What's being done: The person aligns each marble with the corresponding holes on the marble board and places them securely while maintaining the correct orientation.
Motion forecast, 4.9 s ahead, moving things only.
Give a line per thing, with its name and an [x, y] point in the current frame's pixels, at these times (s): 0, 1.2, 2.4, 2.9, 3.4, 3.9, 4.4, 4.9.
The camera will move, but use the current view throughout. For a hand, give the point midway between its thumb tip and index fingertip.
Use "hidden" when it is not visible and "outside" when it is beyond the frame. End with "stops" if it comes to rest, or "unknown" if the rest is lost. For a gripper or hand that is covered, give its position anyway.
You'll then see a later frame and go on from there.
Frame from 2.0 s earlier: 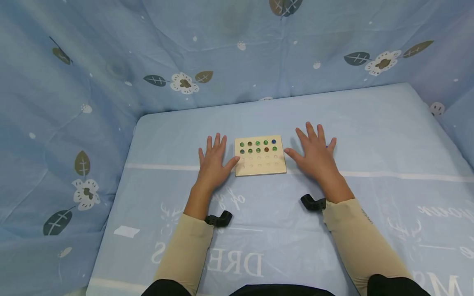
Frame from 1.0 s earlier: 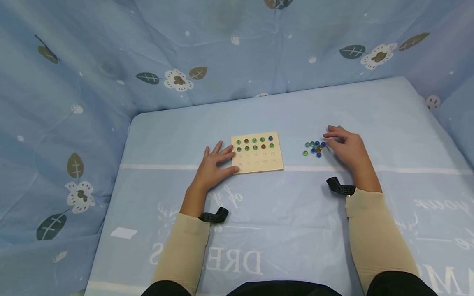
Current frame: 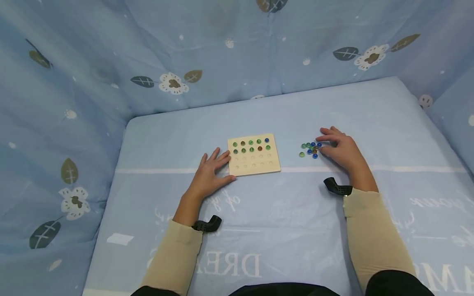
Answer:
blue glass marble: [319, 146] [320, 141] [270, 153] stops
right hand: [317, 144] [318, 139] [266, 154] [266, 155] [266, 156] [266, 155] [282, 145] [302, 140]

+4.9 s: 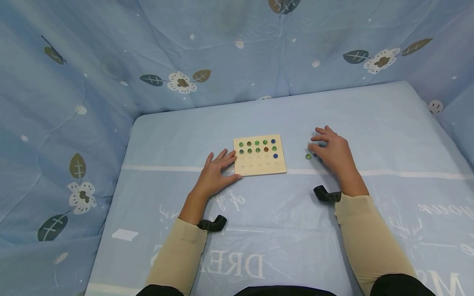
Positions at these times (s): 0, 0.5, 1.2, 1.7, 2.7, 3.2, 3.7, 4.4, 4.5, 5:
green glass marble: [310, 147] [310, 147] [309, 147] [306, 146] [280, 159] [277, 162] stops
right hand: [309, 142] [308, 148] [307, 148] [304, 146] [277, 162] [274, 165] unknown

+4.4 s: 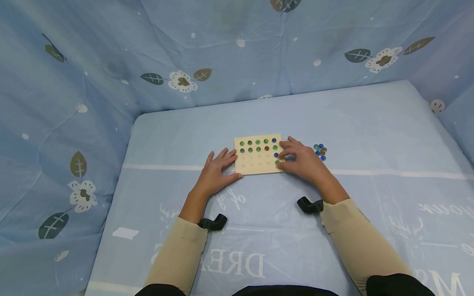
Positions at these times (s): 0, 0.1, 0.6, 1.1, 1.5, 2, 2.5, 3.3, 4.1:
green glass marble: [316, 146] [316, 146] [316, 146] [316, 146] [315, 146] [313, 145] [312, 145] [300, 145] [268, 153]
right hand: [277, 163] [279, 160] [302, 145] [313, 142] [314, 145] [311, 146] [310, 147] [299, 144] [265, 154]

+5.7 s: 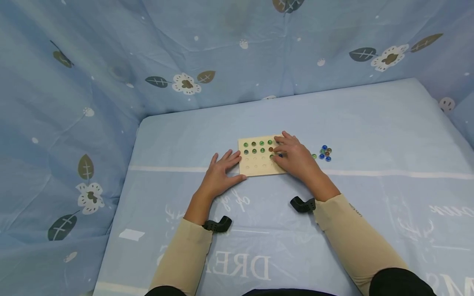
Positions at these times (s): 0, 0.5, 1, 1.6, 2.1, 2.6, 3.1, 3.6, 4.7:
right hand: [271, 155] [292, 144] [315, 139] [325, 144] unknown

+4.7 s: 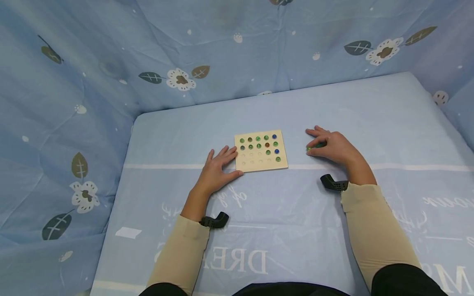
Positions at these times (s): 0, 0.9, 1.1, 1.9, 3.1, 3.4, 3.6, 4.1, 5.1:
light green glass marble: [308, 149] [279, 153] [272, 156] [269, 159] stops
right hand: [306, 150] [277, 154] [269, 158] [265, 161] [266, 163] [266, 162] [266, 162] [271, 157] [317, 139]

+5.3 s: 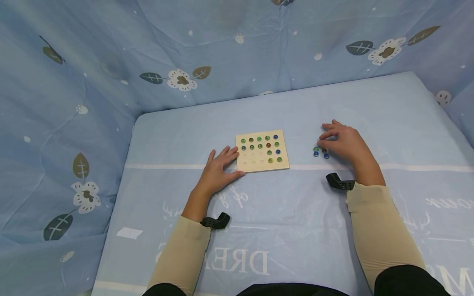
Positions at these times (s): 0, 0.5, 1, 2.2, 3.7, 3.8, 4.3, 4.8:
blue glass marble: [319, 141] [318, 142] [317, 142] [310, 137] [261, 159] stops
right hand: [318, 142] [318, 143] [317, 143] [309, 136] [257, 161] [257, 161] [258, 162] [275, 149]

